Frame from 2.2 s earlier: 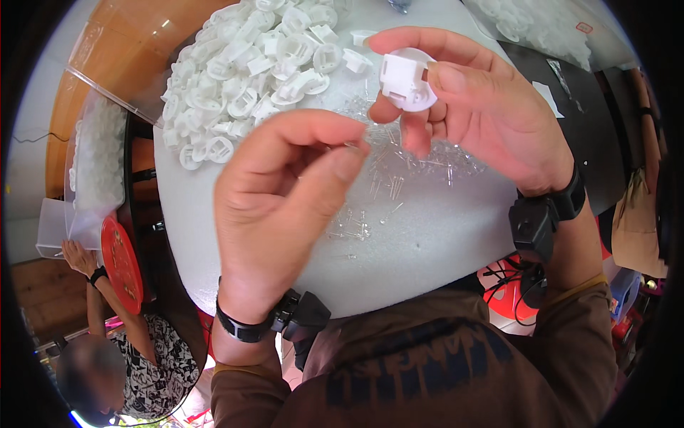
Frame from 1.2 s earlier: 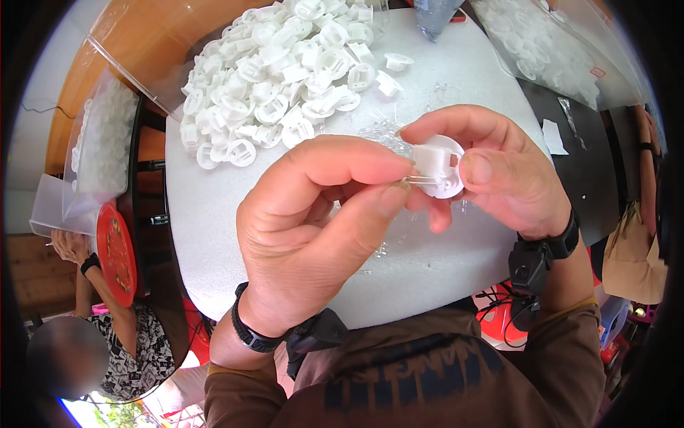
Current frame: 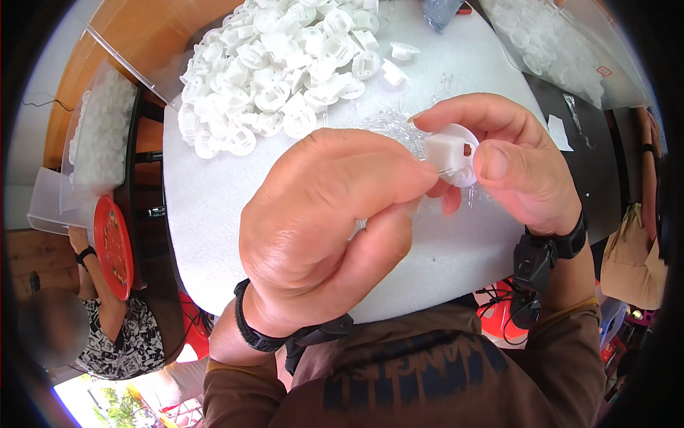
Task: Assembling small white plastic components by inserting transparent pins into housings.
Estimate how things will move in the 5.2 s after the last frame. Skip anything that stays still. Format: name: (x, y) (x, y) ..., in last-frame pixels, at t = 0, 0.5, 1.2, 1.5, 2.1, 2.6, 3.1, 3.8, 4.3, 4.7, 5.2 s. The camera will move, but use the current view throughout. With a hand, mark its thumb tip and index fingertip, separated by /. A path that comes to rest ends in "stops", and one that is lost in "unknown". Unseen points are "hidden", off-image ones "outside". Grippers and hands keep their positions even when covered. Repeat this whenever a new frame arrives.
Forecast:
white plastic housing: (452, 154) (454, 145) (440, 151) (435, 160) (440, 157) (440, 159) (428, 159) (436, 157) hidden hidden hidden
transparent pin with metal legs: (441, 171) (431, 164) (421, 172) (420, 175) (418, 170) (414, 170) (406, 161) hidden hidden hidden hidden
left hand: (389, 191)/(421, 181) (388, 181)/(396, 161) (398, 184)/(395, 162) (406, 187)/(407, 172) (396, 188)/(390, 158) (395, 186)/(395, 160) (391, 170)/(386, 151) (408, 165)/(407, 144) (398, 177)/(400, 156) (375, 143)/(382, 128) (249, 117)/(256, 99)
right hand: (484, 153)/(418, 122) (481, 165)/(426, 105) (465, 182)/(418, 115) (455, 177)/(411, 130) (457, 211)/(412, 109) (461, 212)/(412, 110) (442, 206)/(403, 114) (436, 201)/(432, 111) unknown

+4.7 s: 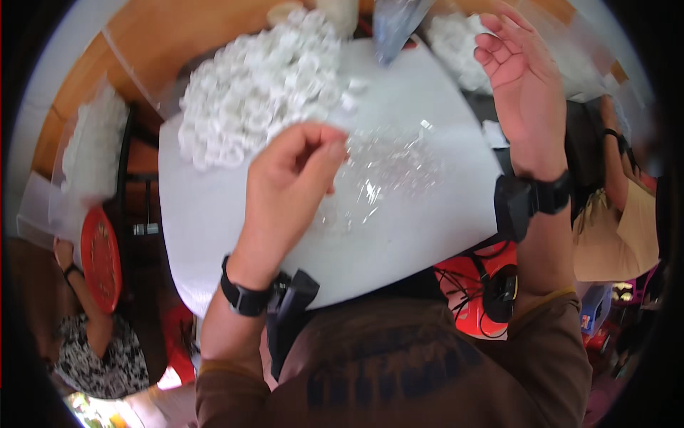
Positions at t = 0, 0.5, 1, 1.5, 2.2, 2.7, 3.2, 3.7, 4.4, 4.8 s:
white plastic housing: hidden hidden (284, 141) (287, 133) (308, 146) (312, 146) (318, 154) (317, 157) (360, 117) (354, 129)
left hand: (337, 147)/(341, 138) (251, 130)/(254, 119) (273, 144)/(280, 121) (276, 152)/(276, 126) (295, 164)/(298, 122) (302, 174)/(294, 133) (310, 185)/(300, 143) (315, 190)/(302, 147) (256, 207)/(256, 196) (255, 191)/(259, 181)
right hand: (517, 28)/(497, 9) (358, 92)/(341, 92) (372, 93)/(351, 91) (348, 127)/(331, 120) (329, 148)/(311, 126) (332, 152)/(315, 124) (335, 139)/(309, 131) (331, 155)/(302, 139) (375, 99)/(341, 92) (365, 108)/(336, 100)

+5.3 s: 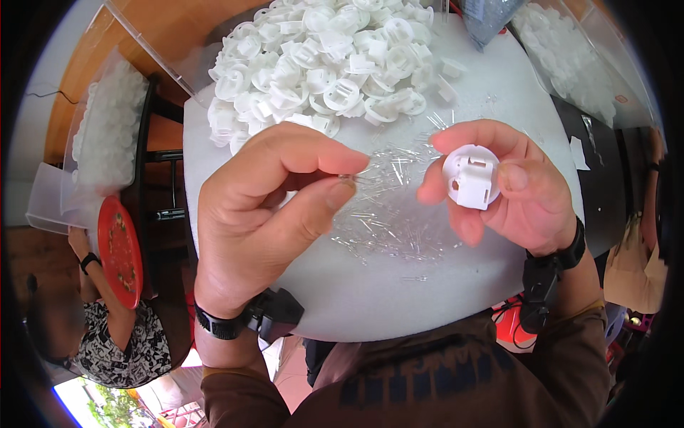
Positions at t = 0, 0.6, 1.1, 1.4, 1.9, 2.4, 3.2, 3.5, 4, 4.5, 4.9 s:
white plastic housing: (472, 177) (462, 196) (461, 200) (458, 200) (456, 196) (452, 199) (445, 191) (446, 197) (447, 213) (445, 200) (434, 212)
transparent pin with metal legs: (359, 179) (420, 201) (425, 205) (422, 204) (422, 203) (418, 205) (410, 200) (421, 203) (428, 217) (416, 201) (412, 208)
left hand: (341, 193)/(351, 159) (413, 215)/(400, 187) (413, 217)/(398, 196) (403, 218)/(393, 195) (391, 228)/(397, 207) (386, 228)/(392, 207) (379, 220)/(388, 196) (386, 222)/(395, 204) (399, 226)/(410, 208) (393, 214)/(397, 202) (397, 217)/(400, 207)
right hand: (514, 168)/(429, 133) (501, 190)/(426, 161) (501, 195)/(425, 165) (500, 194)/(422, 165) (490, 205)/(424, 154) (492, 218)/(434, 147) (482, 218)/(428, 140) (479, 249)/(450, 162) (466, 257)/(443, 186) (467, 243)/(438, 154) (449, 249)/(428, 188)

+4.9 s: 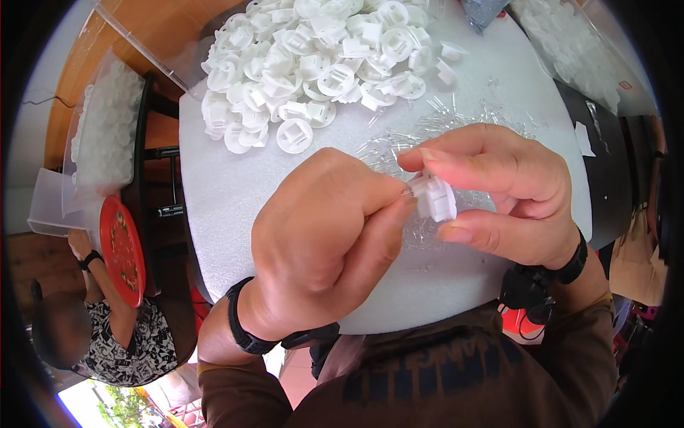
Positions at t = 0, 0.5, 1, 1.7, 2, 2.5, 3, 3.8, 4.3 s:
white plastic housing: (433, 197) (440, 201) (433, 193) (468, 171) (585, 137) (569, 269) (498, 253) (430, 208) (437, 201)
transparent pin with metal legs: (409, 193) (413, 205) (407, 189) hidden hidden hidden hidden hidden (399, 203)
left hand: (393, 202)/(395, 192) (396, 214)/(400, 198) (394, 201)/(400, 187) (390, 194)/(401, 173) (386, 188)/(390, 178) (400, 194)/(404, 189) (411, 228)/(415, 198) (387, 214)/(390, 196) (381, 222)/(392, 187)
right hand: (451, 237)/(425, 171) (458, 240)/(435, 174) (450, 238)/(424, 166) (462, 219)/(478, 137) (562, 185)/(598, 116) (527, 287)/(627, 258) (474, 271)/(547, 236) (435, 277)/(433, 163) (455, 260)/(419, 152)

